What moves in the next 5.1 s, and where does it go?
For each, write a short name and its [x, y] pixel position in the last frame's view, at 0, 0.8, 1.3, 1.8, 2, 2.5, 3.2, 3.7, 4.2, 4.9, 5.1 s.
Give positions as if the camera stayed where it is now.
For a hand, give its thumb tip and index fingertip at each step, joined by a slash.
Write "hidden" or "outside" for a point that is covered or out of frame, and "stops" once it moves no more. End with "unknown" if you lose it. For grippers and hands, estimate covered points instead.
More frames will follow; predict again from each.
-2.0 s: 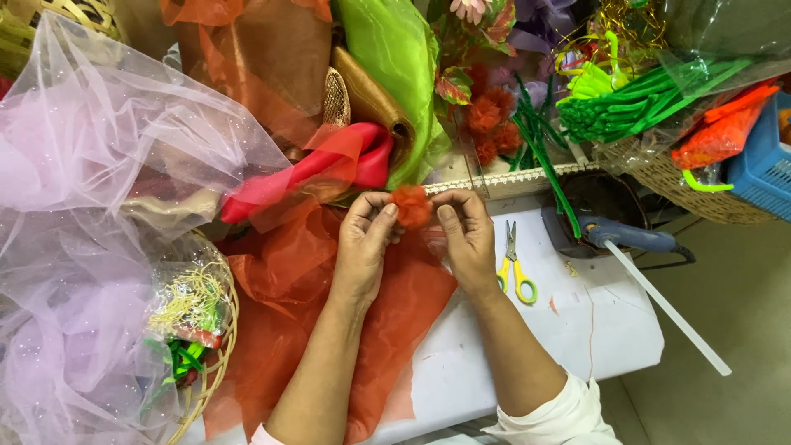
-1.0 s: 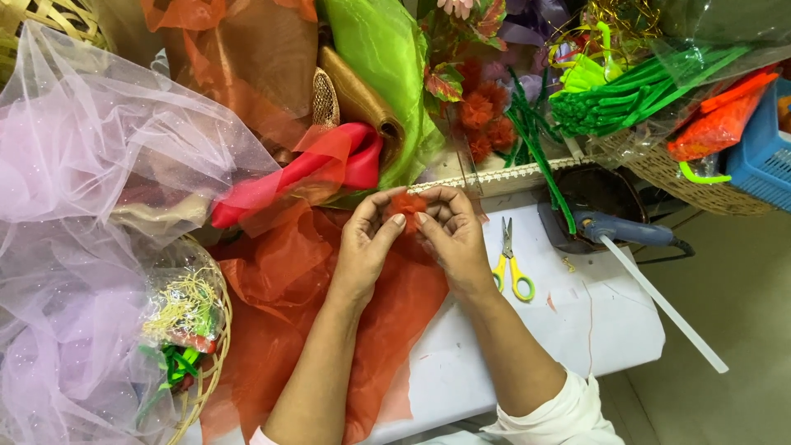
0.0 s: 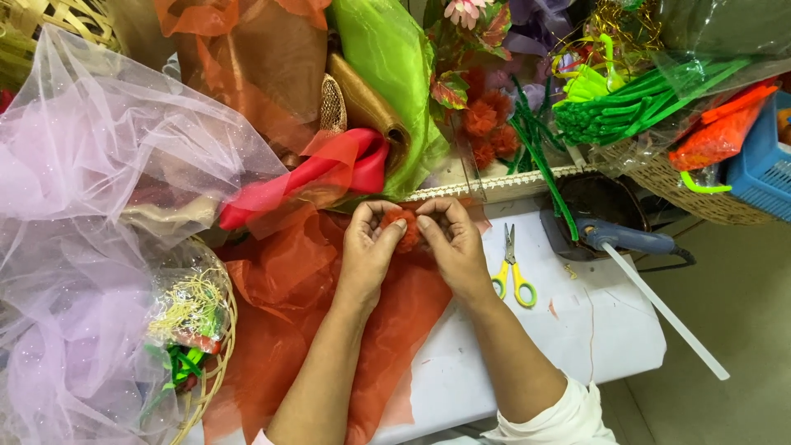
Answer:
yellow-handled scissors: [512, 267] [512, 272] [514, 273] [503, 274] [458, 276] [442, 263] [441, 261] [440, 260] [441, 260] [450, 256] [447, 263]
right hand: [421, 218]/[420, 211] [507, 284]/[523, 286] [530, 302]/[533, 285] [508, 292]/[502, 261] [458, 293]/[456, 263] [446, 299]/[438, 253] [445, 296]/[437, 253] [449, 291]/[435, 252] [441, 290]/[431, 257] [447, 285]/[447, 254] [446, 292]/[439, 255]

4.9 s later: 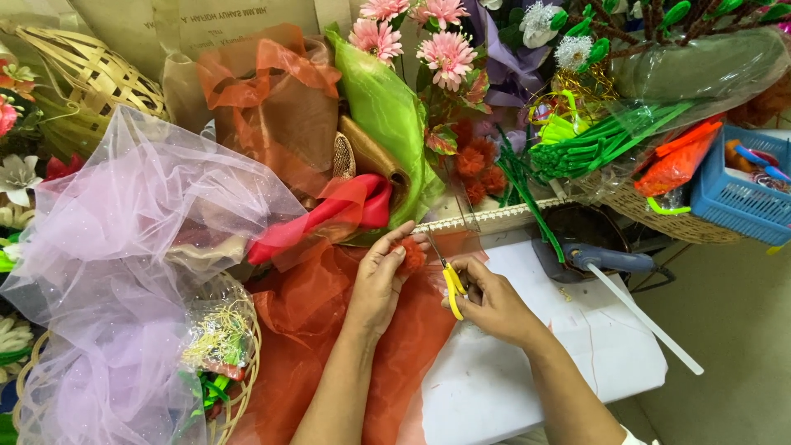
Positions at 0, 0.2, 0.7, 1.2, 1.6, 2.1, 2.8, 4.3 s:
yellow-handled scissors: [449, 274] [445, 278] [440, 278] [440, 278] [473, 273] [512, 299] [505, 292] [505, 292]
right hand: [448, 302]/[446, 274] [447, 307]/[439, 274] [450, 308]/[434, 275] [452, 303]/[435, 277] [472, 298]/[472, 272] [512, 320]/[527, 303] [430, 236]/[425, 228] [421, 249]/[439, 213]

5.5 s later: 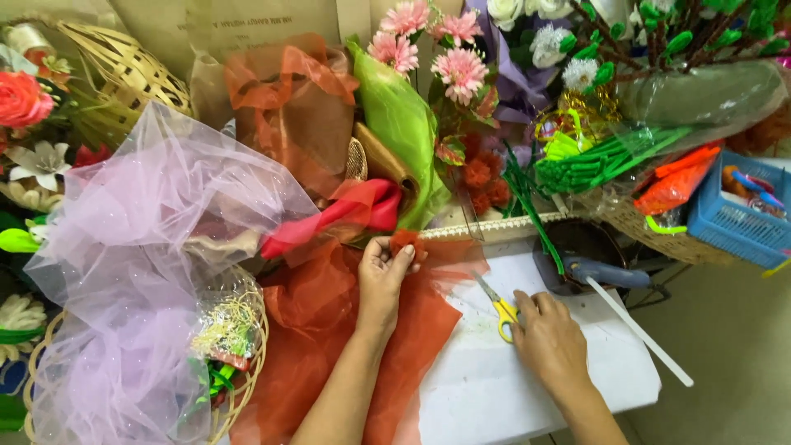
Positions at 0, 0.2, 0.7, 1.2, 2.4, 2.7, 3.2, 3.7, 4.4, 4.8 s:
small orange organza flower: [405, 246] [407, 248] [414, 253] [415, 255] [417, 254] [421, 246] [429, 233] [451, 218] [432, 201] [422, 205]
yellow-handled scissors: [501, 305] [502, 310] [480, 299] [456, 288] [457, 286] [492, 308] [504, 304] [521, 314] hidden hidden
left hand: [410, 247]/[404, 245] [409, 247]/[403, 248] [414, 254]/[410, 251] [420, 256]/[414, 250] [421, 257]/[418, 249] [418, 252]/[419, 238] [433, 251]/[427, 212] [451, 240]/[442, 185] [416, 206]/[428, 208] [405, 202]/[409, 220]
right hand: [515, 328]/[519, 295] [524, 330]/[512, 312] [487, 315]/[476, 292] [453, 307]/[450, 281] [455, 309]/[450, 285] [497, 332]/[493, 312] [508, 325]/[518, 323] [461, 226]/[453, 202] [451, 195]/[451, 203] [447, 200]/[442, 199]

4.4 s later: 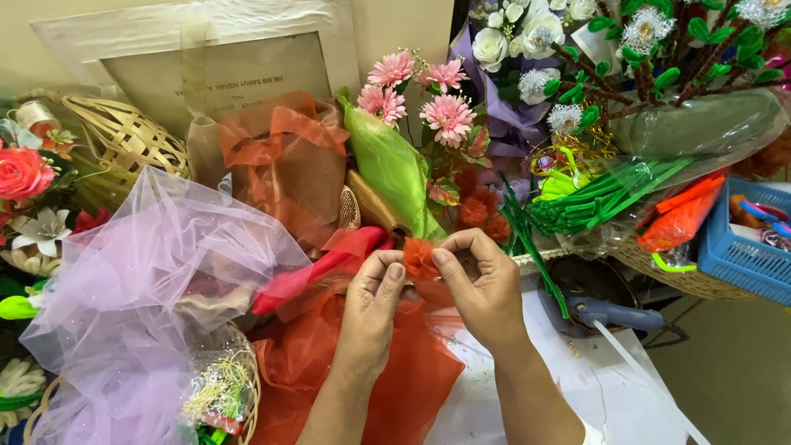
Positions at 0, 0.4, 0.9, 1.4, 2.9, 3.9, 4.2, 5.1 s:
small orange organza flower: [419, 258] [409, 263] [406, 265] [410, 271] [401, 265] [411, 267] stops
left hand: [402, 266]/[416, 264] [392, 261]/[397, 278] [384, 261]/[401, 270] [397, 272]/[404, 280] [383, 265]/[389, 273] [397, 271]/[403, 274] [403, 272]/[408, 268] [396, 271]/[401, 262]
right hand: [438, 251]/[439, 259] [432, 260]/[428, 258] [422, 270]/[420, 257] [424, 269]/[419, 269] [435, 267]/[426, 260] [423, 271]/[419, 260] [430, 261]/[427, 261] [422, 270]/[416, 257]

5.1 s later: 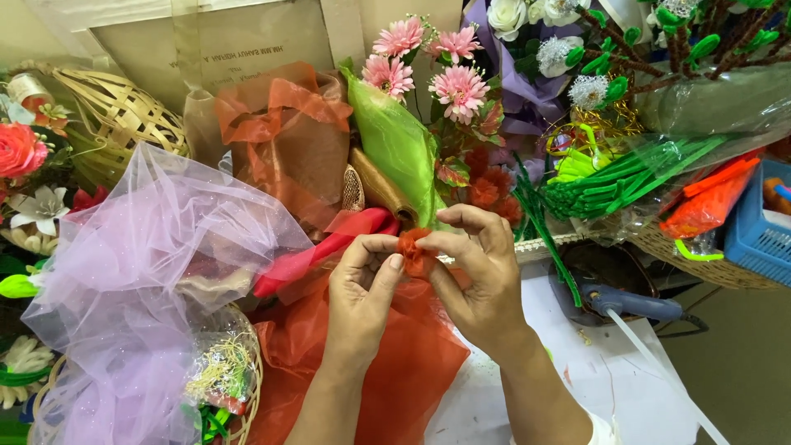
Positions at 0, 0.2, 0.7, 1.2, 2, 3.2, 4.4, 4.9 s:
small orange organza flower: [415, 248] [418, 251] [417, 241] [419, 241] [403, 248] [415, 240] [411, 243] [398, 239]
left hand: [399, 257]/[404, 247] [405, 257]/[409, 249] [404, 259]/[407, 252] [403, 255]/[404, 249] [393, 253]/[396, 250] [406, 252]/[408, 240] [397, 245]/[400, 239] [375, 238]/[380, 237]
right hand: [426, 257]/[420, 243] [425, 254]/[423, 245] [432, 242]/[430, 240] [423, 245]/[419, 244] [415, 254]/[406, 240] [422, 250]/[420, 243] [420, 253]/[420, 250] [429, 239]/[424, 235]

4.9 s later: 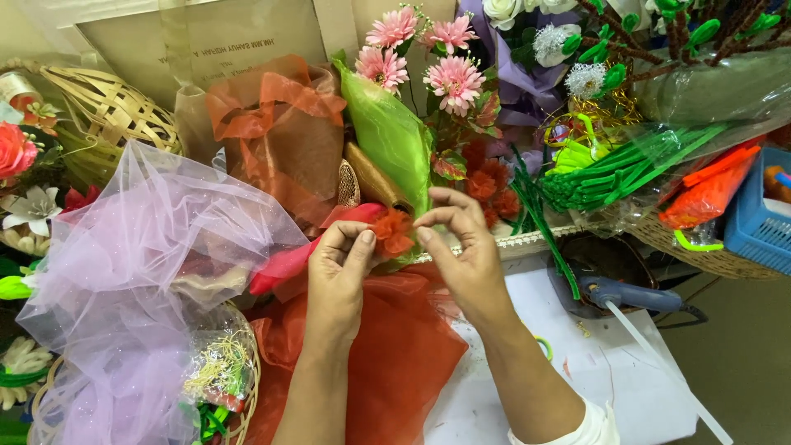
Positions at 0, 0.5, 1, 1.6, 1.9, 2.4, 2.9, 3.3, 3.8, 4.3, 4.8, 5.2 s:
small orange organza flower: [392, 232] [391, 233] [429, 223] [511, 188] [499, 194] [486, 196] [475, 190] stops
long sheer orange organza strip: [282, 172] [282, 172] [282, 172] [282, 172] [282, 172] [282, 172] [282, 172] [282, 172] [282, 176] [304, 171] [336, 246] [359, 248]
left hand: [369, 232]/[374, 231] [371, 229]/[378, 227] [377, 233]/[381, 219] [233, 233]/[235, 223] [219, 234]/[221, 225] [164, 247]/[167, 238] [232, 224]/[227, 202] [329, 223]/[308, 190] [318, 221]/[291, 199] [369, 250]/[360, 203] [436, 295]/[458, 265] [389, 268]/[395, 200]
right hand: [423, 232]/[418, 228] [416, 235]/[413, 217] [451, 221]/[452, 219] [538, 190]/[546, 180] [529, 194]/[540, 192] [520, 212]/[499, 199] [498, 214]/[503, 187] [482, 226]/[483, 199] [476, 230]/[477, 201] [443, 243]/[431, 215] [459, 252]/[441, 241] [474, 264]/[462, 246]

